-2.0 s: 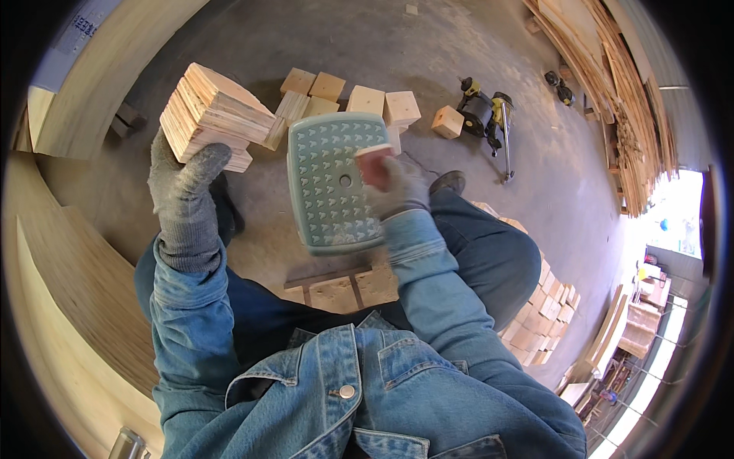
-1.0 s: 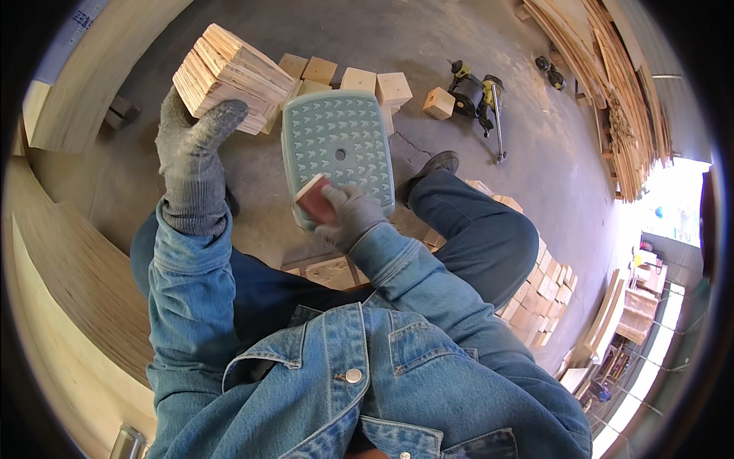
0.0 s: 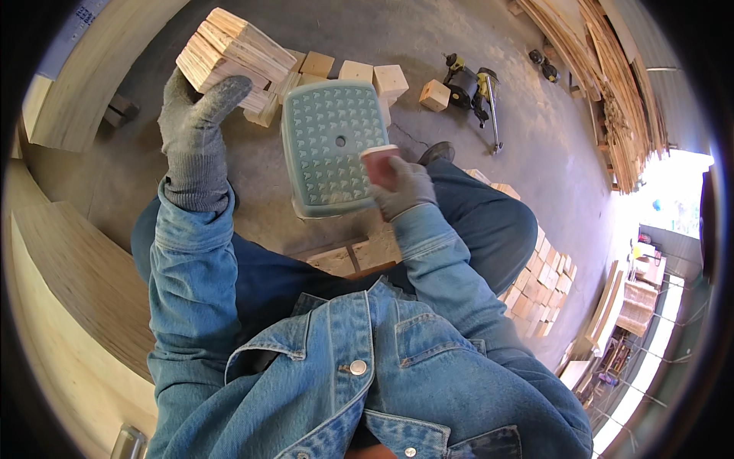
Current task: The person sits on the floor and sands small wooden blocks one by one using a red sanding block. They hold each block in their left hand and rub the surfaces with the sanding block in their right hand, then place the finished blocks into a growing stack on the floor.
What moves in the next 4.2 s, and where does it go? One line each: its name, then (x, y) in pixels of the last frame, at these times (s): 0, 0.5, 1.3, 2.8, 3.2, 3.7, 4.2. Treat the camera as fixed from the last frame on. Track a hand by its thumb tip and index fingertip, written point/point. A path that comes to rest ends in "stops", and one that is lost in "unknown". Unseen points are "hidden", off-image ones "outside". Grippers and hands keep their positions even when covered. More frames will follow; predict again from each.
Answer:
red sanding block: (382, 168) (386, 203) (365, 196) (369, 171) (351, 169) (357, 177) (348, 156)
layered wooden block with orange grain: (234, 62) (236, 61) (245, 59) (242, 60) (250, 61) (258, 62) (326, 78)
left hand: (239, 77)/(217, 53) (242, 76)/(222, 52) (251, 76)/(227, 52) (256, 80)/(224, 50) (256, 79)/(232, 51) (233, 74)/(243, 54) (303, 120)/(302, 64)
right hand: (372, 193)/(392, 163) (377, 230)/(395, 192) (366, 225)/(377, 183) (365, 196)/(384, 155) (345, 189)/(366, 149) (365, 168)/(390, 141) (383, 154)/(357, 143)

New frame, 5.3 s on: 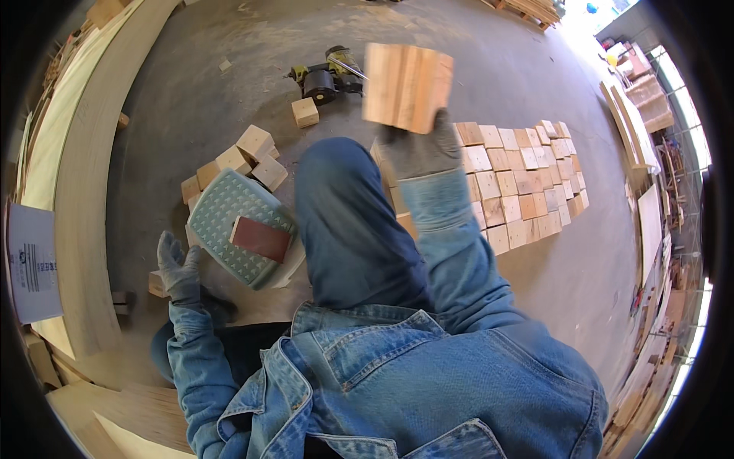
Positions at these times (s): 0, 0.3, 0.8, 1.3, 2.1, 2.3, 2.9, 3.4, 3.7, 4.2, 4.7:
layered wooden block with orange grain: (407, 87) (455, 172) (407, 244) (407, 237) (405, 238) (407, 236) (406, 233) (406, 234) (407, 233) (409, 232) hidden
left hand: (195, 247)/(166, 232) (193, 258)/(172, 244) (195, 264)/(176, 250) unknown
right hand: (437, 111)/(393, 84) (466, 184)/(454, 179) (407, 251)/(405, 255) (409, 241)/(404, 249) (395, 261)/(401, 258) (395, 258)/(399, 256) (393, 246)/(398, 251) (407, 236)/(398, 250) (411, 233)/(400, 249) (409, 231)/(402, 246) (417, 237)/(410, 249)

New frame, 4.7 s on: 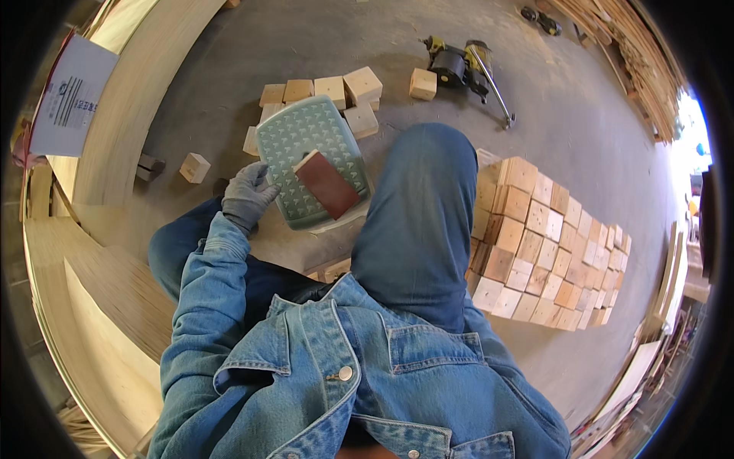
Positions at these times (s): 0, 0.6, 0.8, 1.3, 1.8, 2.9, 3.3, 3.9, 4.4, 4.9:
left hand: (273, 189)/(263, 167) (281, 186)/(273, 165) (290, 198)/(284, 173) (291, 202)/(283, 176) (294, 204)/(287, 172) (294, 178)/(292, 154) (219, 132)/(214, 107) (198, 154)/(190, 126) (213, 175)/(201, 134) (225, 178)/(216, 138)
right hand: (460, 257)/(447, 263) (478, 250)/(471, 253) (501, 233)/(496, 235) (551, 97)/(559, 90) (437, 71)/(444, 59) (410, 102)/(421, 78) (410, 98)/(423, 79) (381, 90)/(386, 54) (348, 106)/(339, 77) (343, 108)/(336, 79)

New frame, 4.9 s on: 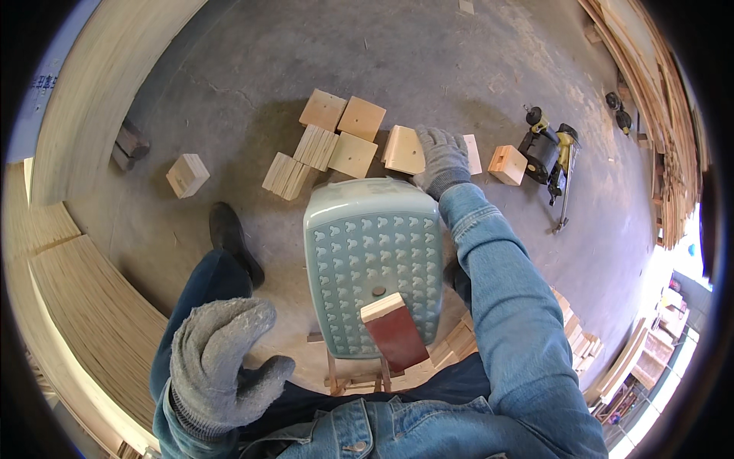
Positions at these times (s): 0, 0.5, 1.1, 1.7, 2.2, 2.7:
red sanding block: (395, 333) (395, 333) (395, 333) (387, 319) (440, 348) (451, 339)
pale layered wooden block: (406, 150) (464, 152) (412, 252) (400, 269) (396, 241) (380, 295)
left hand: (280, 373)/(263, 317) (285, 375)/(270, 347) (302, 321)/(281, 262) (351, 305)/(331, 206) (379, 277)/(372, 189) (369, 315)/(350, 254)
right hand: (418, 174)/(422, 125) (463, 164)/(497, 135) (425, 269)/(439, 246) (381, 337)/(412, 285) (418, 356)/(466, 308) (423, 341)/(480, 295)

